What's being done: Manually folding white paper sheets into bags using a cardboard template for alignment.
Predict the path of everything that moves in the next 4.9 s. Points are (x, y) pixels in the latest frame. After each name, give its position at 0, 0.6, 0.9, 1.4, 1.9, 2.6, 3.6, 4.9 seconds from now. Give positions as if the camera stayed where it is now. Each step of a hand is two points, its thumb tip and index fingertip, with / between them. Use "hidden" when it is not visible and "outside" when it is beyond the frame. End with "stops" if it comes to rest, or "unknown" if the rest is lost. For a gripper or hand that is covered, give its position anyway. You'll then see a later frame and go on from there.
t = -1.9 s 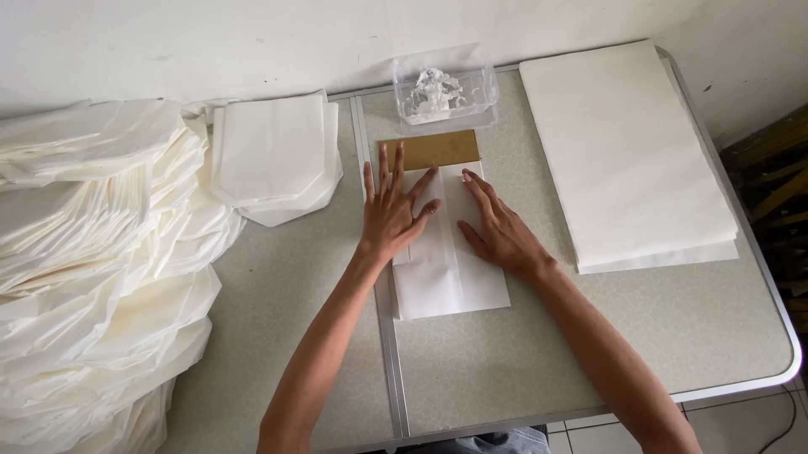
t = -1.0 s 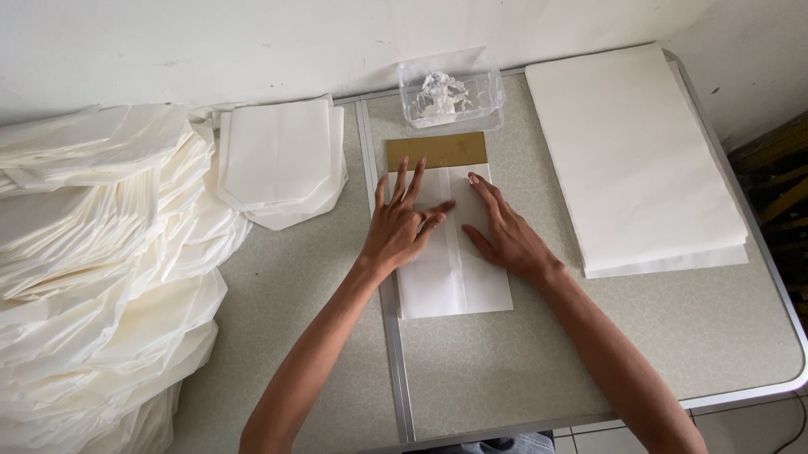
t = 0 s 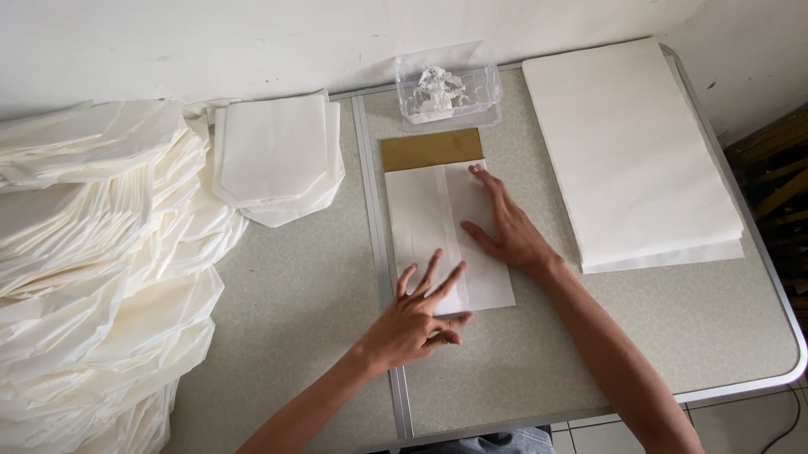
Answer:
white folded paper bag: (449, 238) (444, 243) (451, 261) (439, 258) (452, 247) (441, 247) stops
brown cardboard template: (432, 150) (432, 153) (431, 156) (418, 157) (428, 156) (417, 162) (426, 156) (427, 158)
left hand: (465, 345)/(468, 328) (406, 233)/(387, 222) (419, 251)/(402, 234) (393, 253)/(393, 248) (417, 276)/(413, 270) (419, 284)/(399, 285) (419, 248)/(425, 212) (436, 272)/(436, 269)
right hand: (464, 225)/(476, 168) (487, 213)/(525, 165) (487, 210)/(539, 165) (488, 236)/(508, 170) (499, 217)/(538, 166) (468, 220)/(522, 158) (485, 334)/(536, 238) (470, 278)/(444, 230)

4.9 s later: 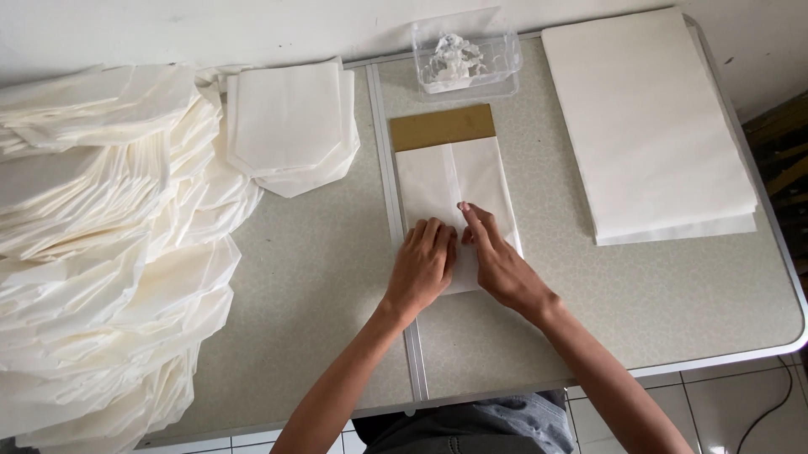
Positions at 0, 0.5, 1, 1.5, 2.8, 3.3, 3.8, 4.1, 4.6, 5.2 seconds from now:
left hand: (452, 243)/(452, 240) (446, 240)/(448, 241) (424, 238)/(421, 249) (435, 241)/(441, 240) (431, 238)/(428, 247) (449, 253)/(446, 245) (439, 244)/(443, 246) (431, 240)/(439, 242) (430, 247)/(435, 235) (436, 240)/(434, 238)
right hand: (486, 250)/(463, 200) (495, 239)/(466, 197) (536, 239)/(504, 198) (540, 250)/(505, 202) (483, 292)/(469, 245) (497, 283)/(468, 255) (501, 264)/(463, 225) (488, 247)/(473, 174) (484, 235)/(479, 161) (509, 262)/(508, 174)

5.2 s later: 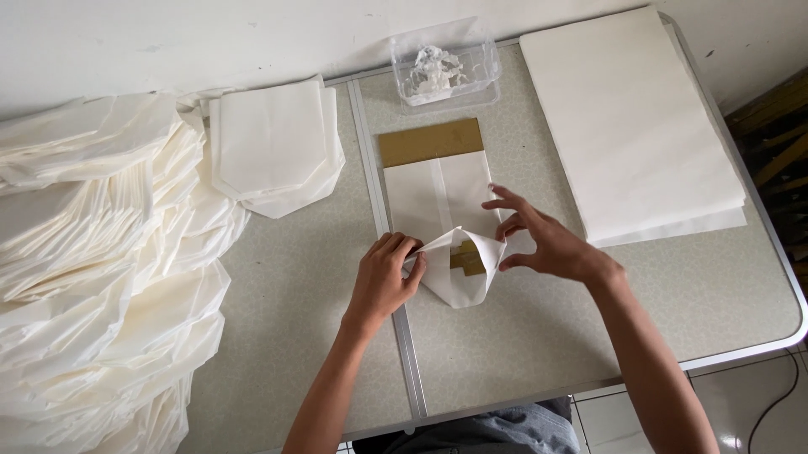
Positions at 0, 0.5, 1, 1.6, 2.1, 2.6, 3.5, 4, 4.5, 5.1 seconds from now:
brown cardboard template: (431, 143) (431, 143) (435, 142) (449, 142) (444, 142) stops
left hand: (425, 253)/(423, 251) (425, 258)/(424, 254) (426, 256)/(424, 253) (420, 248)/(415, 248) (426, 240)/(420, 232) (437, 236)/(427, 234) (433, 248)/(426, 201) (460, 224)/(455, 200) (463, 216)/(463, 214) (421, 264)/(419, 197)
right hand: (499, 271)/(492, 183) (501, 263)/(473, 221) (503, 267)/(478, 221) (488, 251)/(484, 196) (490, 238)/(488, 195) (475, 236)/(476, 190) (480, 237)/(481, 188) (479, 243)/(481, 190) (478, 243)/(481, 189) (479, 234)/(487, 186)

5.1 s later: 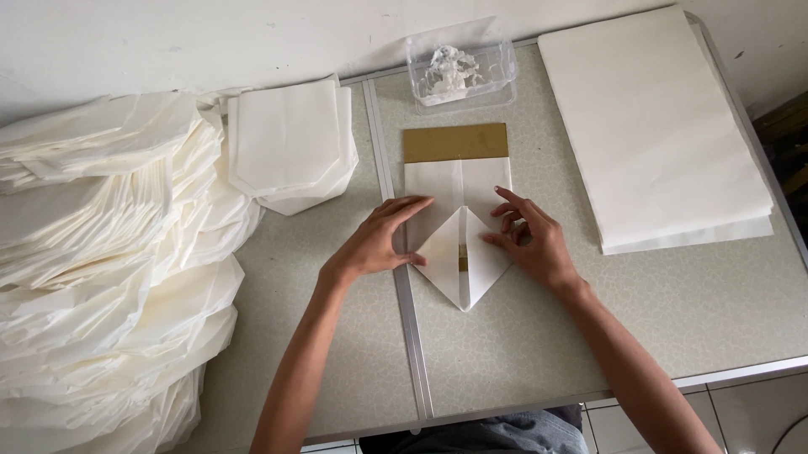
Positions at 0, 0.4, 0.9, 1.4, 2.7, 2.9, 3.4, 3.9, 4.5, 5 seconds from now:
left hand: (430, 266)/(430, 199) (441, 240)/(435, 192) (456, 213)/(436, 189) (426, 259)/(428, 207) (460, 235)/(434, 181) (458, 232)/(434, 190) (455, 224)/(434, 195) (459, 225)/(440, 194) (453, 218)/(438, 191) (443, 234)/(437, 192)
right hand: (490, 237)/(498, 189) (478, 222)/(492, 172) (466, 209)/(482, 168) (471, 212)/(482, 172) (465, 231)/(475, 177) (479, 228)/(481, 182) (482, 227)/(480, 188) (490, 227)/(485, 189) (468, 217)/(476, 179) (472, 228)/(476, 184)

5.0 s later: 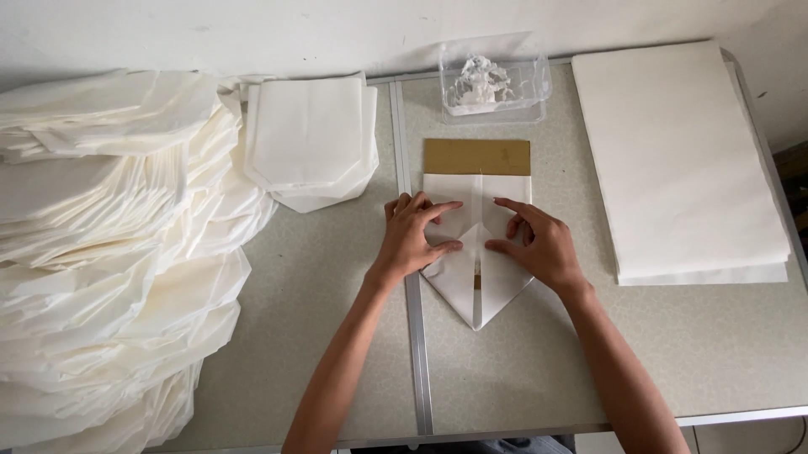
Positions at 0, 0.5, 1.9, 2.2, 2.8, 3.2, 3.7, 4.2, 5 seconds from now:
white folded paper bag: (477, 246) (477, 248) (474, 244) (476, 248) (478, 243) (477, 243) (453, 294) (473, 243) (474, 244)
left hand: (460, 248)/(458, 205) (467, 245)/(458, 206) (461, 245)/(457, 214) (462, 248)/(459, 216) (474, 243)/(458, 211) (476, 243)/(459, 212) (454, 281)/(437, 256) (462, 242)/(463, 215) (471, 234)/(458, 216)
right hand: (490, 246)/(499, 202) (484, 247)/(494, 210) (493, 247)/(497, 209) (493, 251)/(497, 211) (481, 236)/(493, 212) (481, 235)/(494, 208) (463, 288)/(475, 245) (486, 247)/(492, 201) (480, 233)/(496, 198)

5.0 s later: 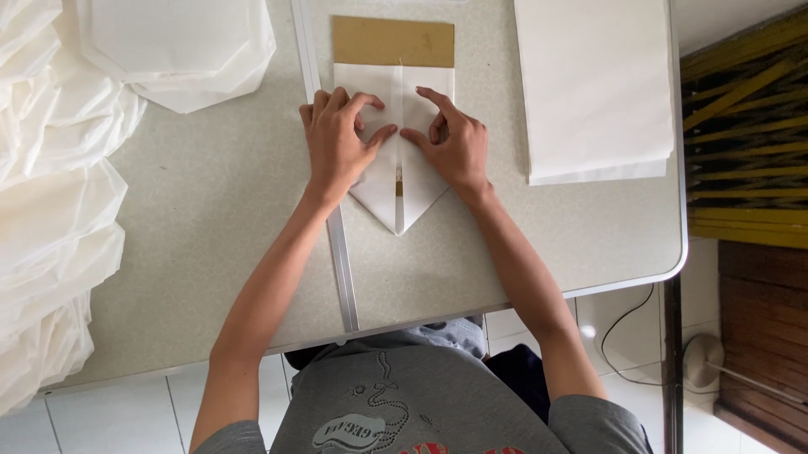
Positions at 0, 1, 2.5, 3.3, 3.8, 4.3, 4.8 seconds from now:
white folded paper bag: (398, 144) (379, 145) (399, 145) stops
left hand: (394, 133)/(379, 111) (368, 145)/(369, 116) (399, 126)/(385, 119) (388, 147)/(388, 122) (391, 141)/(387, 122) (395, 126)/(385, 120) (396, 137)/(388, 125)
right hand: (403, 131)/(420, 89) (400, 141)/(395, 97) (406, 125)/(425, 80) (416, 143)/(419, 98) (413, 147)/(417, 98) (407, 125)/(421, 88) (412, 133)/(415, 102)

